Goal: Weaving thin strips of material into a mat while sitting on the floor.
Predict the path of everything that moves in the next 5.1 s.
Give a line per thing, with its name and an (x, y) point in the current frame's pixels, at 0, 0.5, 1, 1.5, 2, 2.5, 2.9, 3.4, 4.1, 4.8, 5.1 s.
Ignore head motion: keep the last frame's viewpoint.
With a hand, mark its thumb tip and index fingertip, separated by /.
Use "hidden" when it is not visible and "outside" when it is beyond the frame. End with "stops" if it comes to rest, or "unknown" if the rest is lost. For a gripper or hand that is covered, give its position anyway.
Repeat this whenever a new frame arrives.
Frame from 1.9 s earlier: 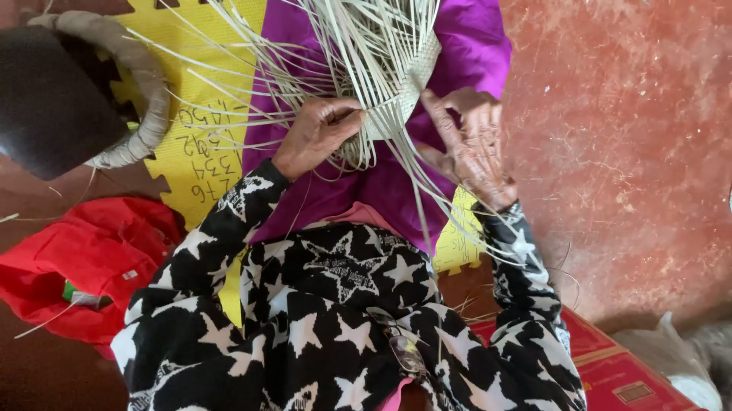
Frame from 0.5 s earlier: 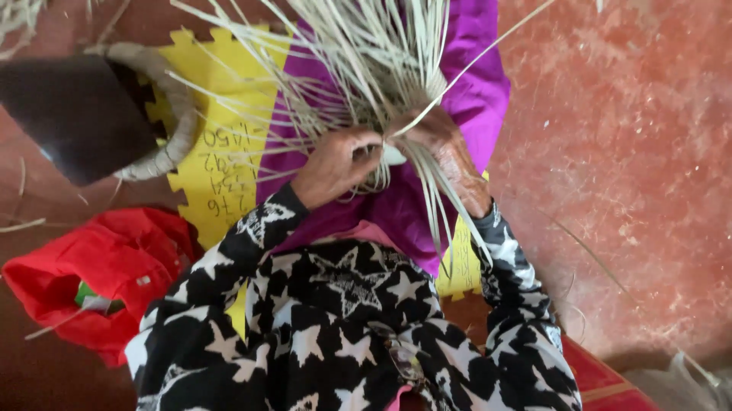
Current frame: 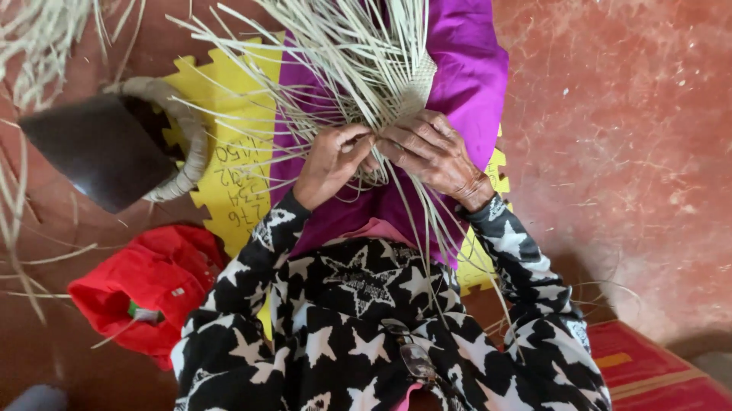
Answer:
partly woven straw mat with loose strips: (380, 89) (393, 82) (393, 80) (389, 80) (390, 80) (391, 74) (385, 73) (381, 76) (379, 83) (383, 85) (388, 92)
left hand: (375, 143)/(382, 149) (374, 143)/(380, 137) (381, 141)/(389, 136) (381, 138)/(382, 142) (385, 123)/(384, 126) (385, 136)/(392, 119) (390, 123)/(391, 131) (381, 129)/(386, 136) (384, 140)/(380, 137) (382, 138)/(383, 136) (395, 137)/(387, 133)
right hand: (391, 148)/(379, 147) (403, 144)/(403, 151) (402, 121)/(394, 118) (397, 128)/(392, 130) (409, 141)/(402, 138) (389, 117)/(394, 104) (394, 142)/(388, 128) (406, 142)/(401, 137) (385, 121)/(383, 118) (408, 182)/(390, 156) (403, 166)/(395, 162)

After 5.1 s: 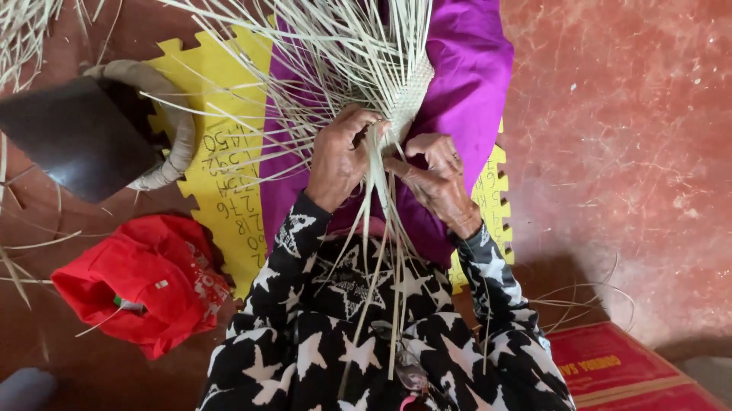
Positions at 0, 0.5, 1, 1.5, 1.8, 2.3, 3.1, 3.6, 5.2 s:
left hand: (390, 130)/(382, 126) (390, 126)/(388, 128) (387, 131)/(387, 132) (384, 125)/(374, 128) (379, 124)/(377, 121) (381, 124)/(377, 110) (381, 119)/(386, 123) (385, 119)/(390, 118) (332, 97)/(338, 109)
right hand: (397, 161)/(388, 157) (405, 146)/(394, 139) (391, 110)/(391, 115) (390, 97)/(388, 90) (394, 111)/(402, 107) (386, 115)/(385, 102) (408, 131)/(405, 85) (410, 148)/(402, 152) (386, 164)/(396, 140)

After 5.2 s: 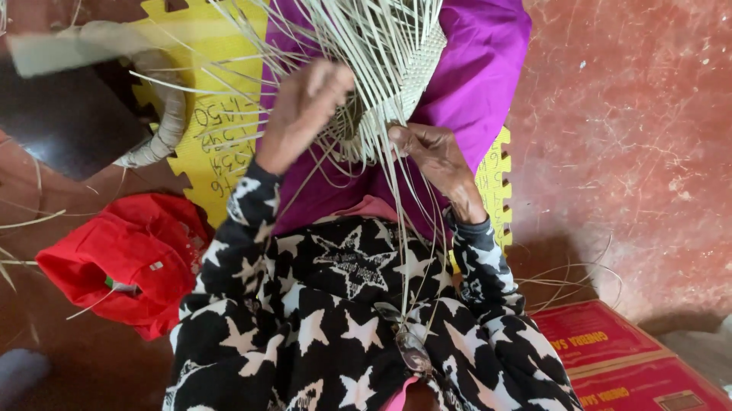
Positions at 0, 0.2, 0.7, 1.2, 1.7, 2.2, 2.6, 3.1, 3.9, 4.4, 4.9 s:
partly woven straw mat with loose strips: (389, 71) (390, 65) (392, 65) (384, 62) (382, 63) (387, 67) (379, 66) (377, 70) (370, 74) (376, 76) (377, 77)
left hand: (342, 77)/(345, 90) (387, 98)/(373, 112) (398, 102)/(383, 111) (387, 94)/(375, 104) (385, 93)/(359, 102) (391, 105)/(360, 90) (354, 105)/(344, 117) (345, 122)/(349, 126) (280, 146)/(281, 122) (352, 126)/(358, 139) (358, 139)/(372, 135)
right hand: (394, 149)/(403, 124) (397, 142)/(465, 138) (428, 108)/(449, 97) (406, 107)/(397, 93) (398, 96)/(398, 97) (340, 240)/(301, 210) (395, 92)/(392, 81) (391, 100)/(384, 90) (386, 104)/(405, 105) (414, 106)/(408, 87) (387, 126)/(388, 110)

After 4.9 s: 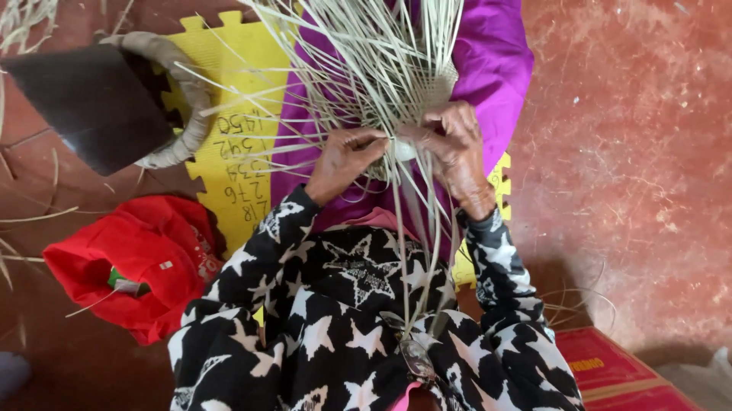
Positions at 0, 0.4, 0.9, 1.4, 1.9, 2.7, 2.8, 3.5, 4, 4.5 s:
left hand: (379, 146)/(392, 143) (384, 148)/(397, 138) (389, 156)/(396, 146) (386, 137)/(390, 142) (392, 141)/(400, 158) (388, 134)/(393, 145) (392, 136)/(394, 146) (389, 136)/(390, 140) (389, 132)/(394, 137) (387, 130)/(393, 135)
right hand: (406, 136)/(408, 122) (417, 150)/(401, 137) (404, 138)/(401, 133) (411, 136)/(406, 130) (406, 149)/(401, 145) (412, 147)/(405, 144) (412, 145)/(403, 138) (414, 145)/(403, 137) (418, 141)/(408, 136) (410, 135)/(400, 134)

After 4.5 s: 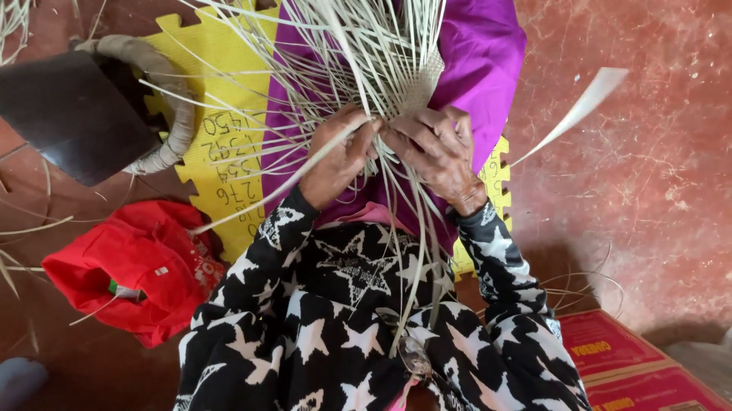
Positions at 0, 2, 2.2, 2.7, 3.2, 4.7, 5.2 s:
left hand: (373, 127)/(381, 131) (394, 128)/(394, 126) (391, 130)/(391, 132) (381, 112)/(387, 124) (402, 128)/(397, 121) (400, 134)/(404, 118) (408, 121)/(415, 119)
right hand: (398, 131)/(387, 131) (403, 124)/(396, 96) (406, 133)/(402, 123) (410, 141)/(410, 139) (399, 57)/(412, 44) (576, 157)/(509, 204) (405, 141)/(398, 162)

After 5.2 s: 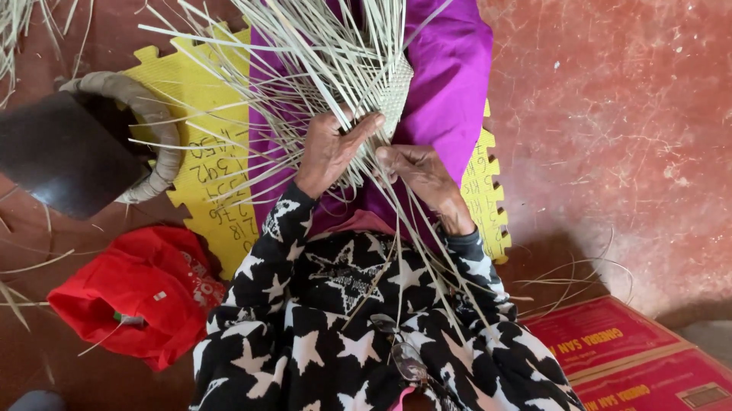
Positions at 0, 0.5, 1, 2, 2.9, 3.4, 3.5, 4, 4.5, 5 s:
partly woven straw mat with loose strips: (364, 94) (365, 98) (365, 93) (363, 92) (356, 83) (355, 73) (353, 70) (353, 67) (355, 78) (358, 83)
left hand: (380, 128)/(387, 126) (311, 24)/(307, 50) (347, 116)/(343, 120) (369, 122)/(354, 151) (371, 127)/(363, 116) (367, 113)/(335, 95) (365, 114)/(348, 122) (350, 108)/(330, 130) (352, 197)/(354, 200) (346, 129)/(347, 142)
right hand: (381, 148)/(377, 169) (408, 170)/(379, 155) (379, 148)/(380, 171) (375, 157)/(385, 172) (411, 129)/(405, 132) (368, 122)/(361, 103) (366, 107)/(368, 101) (355, 121)/(346, 124) (371, 102)/(363, 88) (376, 105)/(366, 91)

